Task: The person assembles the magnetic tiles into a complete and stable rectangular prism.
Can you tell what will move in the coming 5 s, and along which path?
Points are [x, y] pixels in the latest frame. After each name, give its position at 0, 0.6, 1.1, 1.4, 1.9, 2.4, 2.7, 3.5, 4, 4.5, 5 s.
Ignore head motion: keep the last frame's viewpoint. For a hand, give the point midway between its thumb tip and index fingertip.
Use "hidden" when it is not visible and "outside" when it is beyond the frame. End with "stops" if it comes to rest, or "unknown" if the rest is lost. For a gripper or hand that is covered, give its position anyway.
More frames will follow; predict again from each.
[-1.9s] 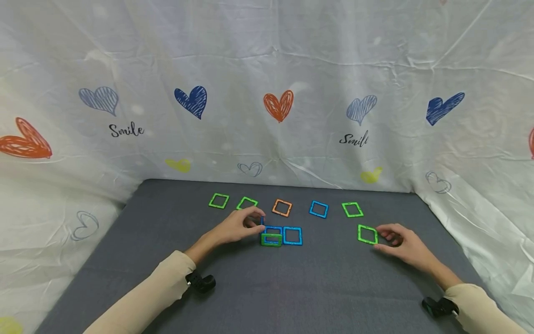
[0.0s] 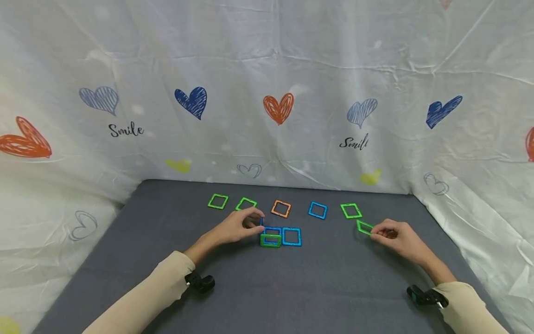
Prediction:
green square magnetic tile: [366, 228] [350, 226] [334, 229] [324, 230] [315, 234] [314, 235] [313, 240] [302, 246] [295, 243] stops
right hand: [370, 237] [356, 230] [341, 227] [331, 227] [321, 231] [321, 232] [319, 236] [306, 242] [300, 239] stops

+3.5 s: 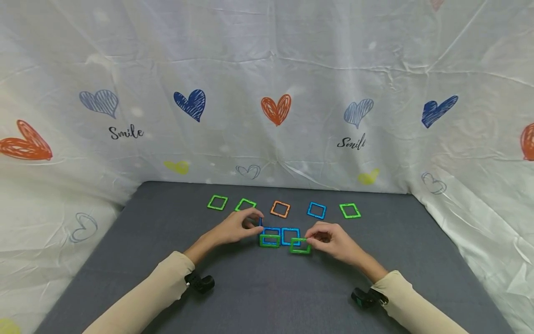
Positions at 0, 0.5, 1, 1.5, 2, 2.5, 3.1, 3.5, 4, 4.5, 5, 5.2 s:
green square magnetic tile: [300, 246] [294, 243] [292, 242] [291, 241] [290, 241] [291, 242] [291, 241] [291, 241] [292, 242] [292, 241] [289, 245] [288, 248]
left hand: [261, 224] [261, 224] [261, 224] [261, 224] [261, 224] [261, 223] [256, 231] stops
right hand: [305, 242] [299, 239] [297, 239] [296, 239] [294, 239] [300, 238] [299, 236] [297, 232] [297, 233] [297, 234] [299, 240] [300, 244]

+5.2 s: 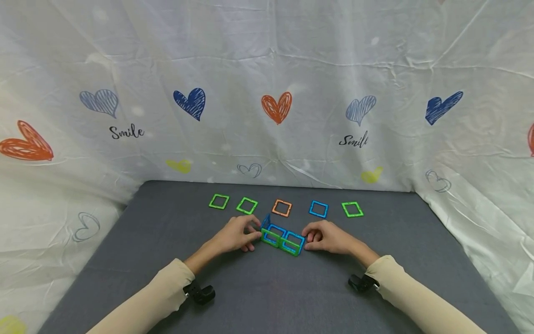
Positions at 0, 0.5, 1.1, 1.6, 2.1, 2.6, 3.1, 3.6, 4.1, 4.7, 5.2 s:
blue and green magnetic tile assembly: [283, 238] [285, 239] [284, 241] [280, 241] [281, 240] [276, 238] [279, 238] [285, 233] [285, 231] [287, 232] [300, 235]
green square magnetic tile: [290, 247] [284, 249] [273, 251] [268, 243] [267, 244] [262, 235] [266, 230] [275, 222] [276, 220] [277, 221] [290, 224]
left hand: [260, 232] [264, 231] [273, 221] [271, 235] [266, 248] [256, 243] [256, 238] [263, 228] [264, 230] [264, 234] [278, 237]
right hand: [302, 243] [304, 254] [296, 260] [290, 262] [297, 228] [291, 236] [296, 244] [302, 247] [304, 244] [306, 245] [319, 248]

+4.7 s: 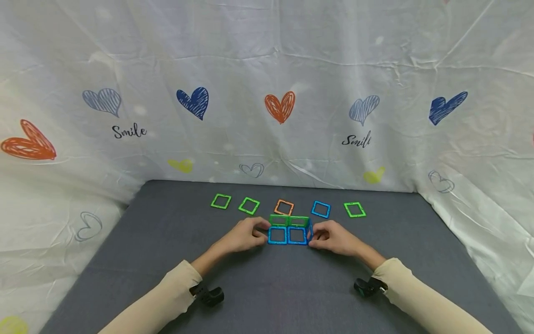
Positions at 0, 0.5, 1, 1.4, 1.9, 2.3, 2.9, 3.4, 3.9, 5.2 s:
blue and green magnetic tile assembly: [290, 232] [303, 235] [314, 235] stops
green square magnetic tile: [279, 221] [293, 224] [305, 224] stops
green and red square magnetic tile: [221, 201] [221, 201] [221, 201] [221, 201] [221, 201] [221, 201] [221, 201] [220, 204] [217, 201] [240, 212]
left hand: [267, 233] [280, 237] [292, 239] [257, 235] [218, 215] [217, 207] [214, 209] [213, 210] [211, 204] [233, 208]
right hand: [309, 245] [321, 248] [334, 248] stops

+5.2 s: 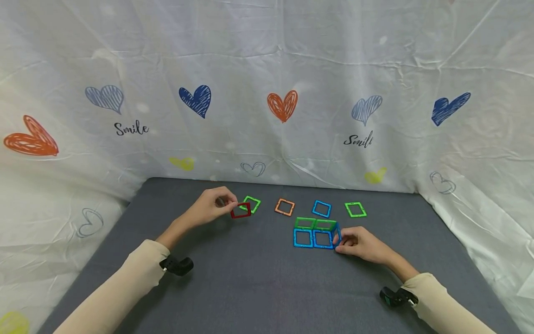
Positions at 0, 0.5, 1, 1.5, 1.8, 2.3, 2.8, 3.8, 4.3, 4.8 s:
green and red square magnetic tile: [241, 211] [257, 223] [268, 231] [284, 238] [301, 244] [315, 246] [320, 243] [324, 242] stops
left hand: [234, 206] [251, 219] [263, 228] [280, 234] [297, 240] [312, 241] [317, 239] stops

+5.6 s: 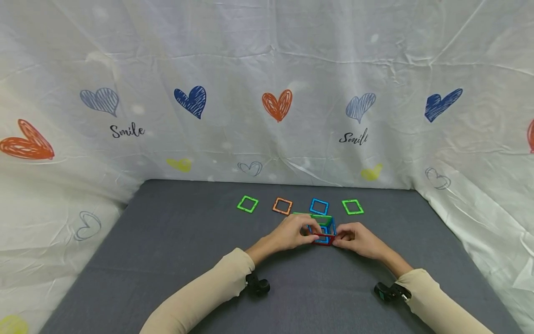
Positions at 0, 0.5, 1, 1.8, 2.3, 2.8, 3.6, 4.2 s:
left hand: [318, 238] [318, 237] [318, 238] [316, 237] [315, 237] [296, 231] [230, 216] [239, 205]

